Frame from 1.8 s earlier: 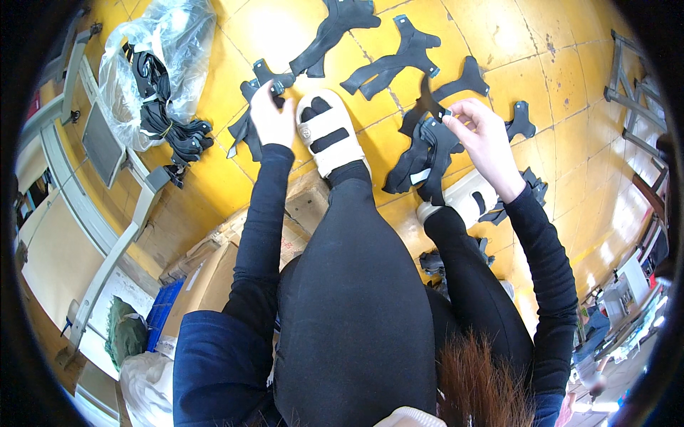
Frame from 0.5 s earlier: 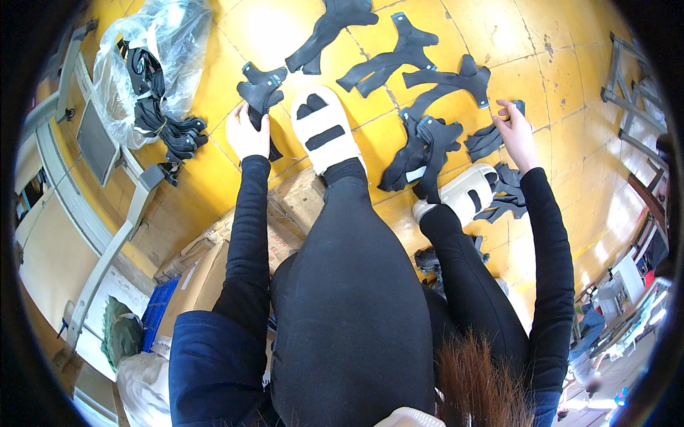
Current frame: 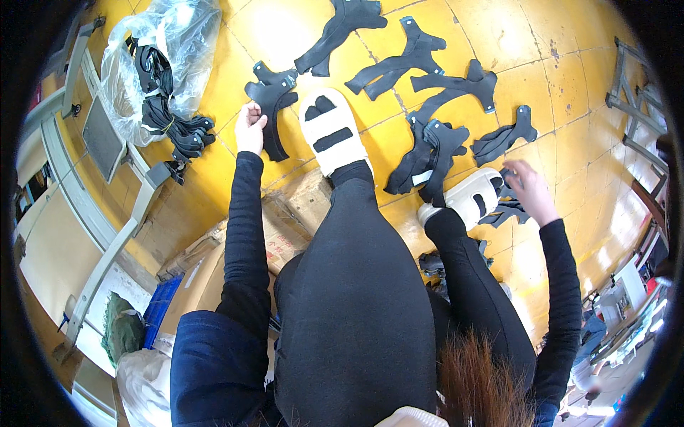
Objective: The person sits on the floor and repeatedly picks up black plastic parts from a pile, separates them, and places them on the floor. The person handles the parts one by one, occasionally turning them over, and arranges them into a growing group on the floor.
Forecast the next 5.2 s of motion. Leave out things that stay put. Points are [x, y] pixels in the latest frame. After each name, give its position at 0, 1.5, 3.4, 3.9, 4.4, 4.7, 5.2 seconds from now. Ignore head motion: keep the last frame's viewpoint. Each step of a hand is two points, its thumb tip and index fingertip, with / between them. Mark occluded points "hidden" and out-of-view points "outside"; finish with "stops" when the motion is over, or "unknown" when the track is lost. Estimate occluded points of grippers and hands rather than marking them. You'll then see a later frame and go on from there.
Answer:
left hand: [266, 116]/[259, 108] [269, 116]/[260, 103] [273, 111]/[252, 93] [274, 115]/[252, 99] [285, 102]/[272, 85] [398, 122]/[405, 106] [427, 166]/[430, 166]
right hand: [511, 178]/[508, 167] [455, 218]/[484, 190] [457, 219]/[484, 190] [468, 193]/[470, 178] [463, 153]/[458, 129] [465, 154]/[461, 138] [458, 149]/[458, 133]

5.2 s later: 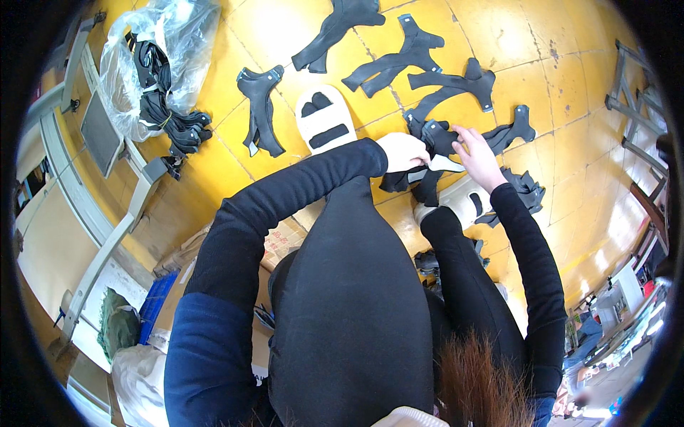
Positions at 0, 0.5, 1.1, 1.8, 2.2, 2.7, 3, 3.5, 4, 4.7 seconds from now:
black Y-shaped plastic part: [440, 147] [439, 147] [433, 136] [334, 28] [340, 21] [326, 22] stops
black Y-shaped plastic part: hidden hidden hidden [436, 161] [436, 161] [436, 161] [438, 161] [436, 164] [434, 167] [462, 101]
left hand: [422, 164]/[425, 164] [428, 157]/[428, 150] [423, 138]/[420, 127] [329, 32]/[316, 12] [343, 34]/[315, 10] [349, 39]/[341, 18] [428, 156]/[436, 149] [423, 157]/[433, 151] [420, 178]/[418, 179] [426, 116]/[435, 103]
right hand: [454, 147]/[454, 131] [453, 155]/[454, 146] [453, 165]/[448, 150] [456, 161]/[448, 150] [456, 158]/[449, 146] [463, 156]/[458, 135] [459, 153]/[460, 147] [456, 164]/[451, 152] [464, 166]/[450, 154] [480, 108]/[482, 101]

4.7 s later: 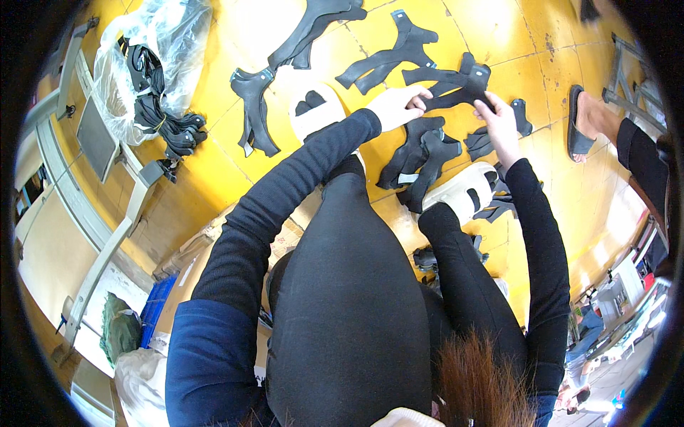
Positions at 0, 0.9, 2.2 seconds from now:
black Y-shaped plastic part: [434, 161] [434, 161] [429, 177]
left hand: [422, 112]/[430, 99] [413, 105]/[419, 94] [427, 164]/[454, 155]
right hand: [476, 102]/[477, 95] [447, 157]/[445, 139] [445, 213]/[445, 206]

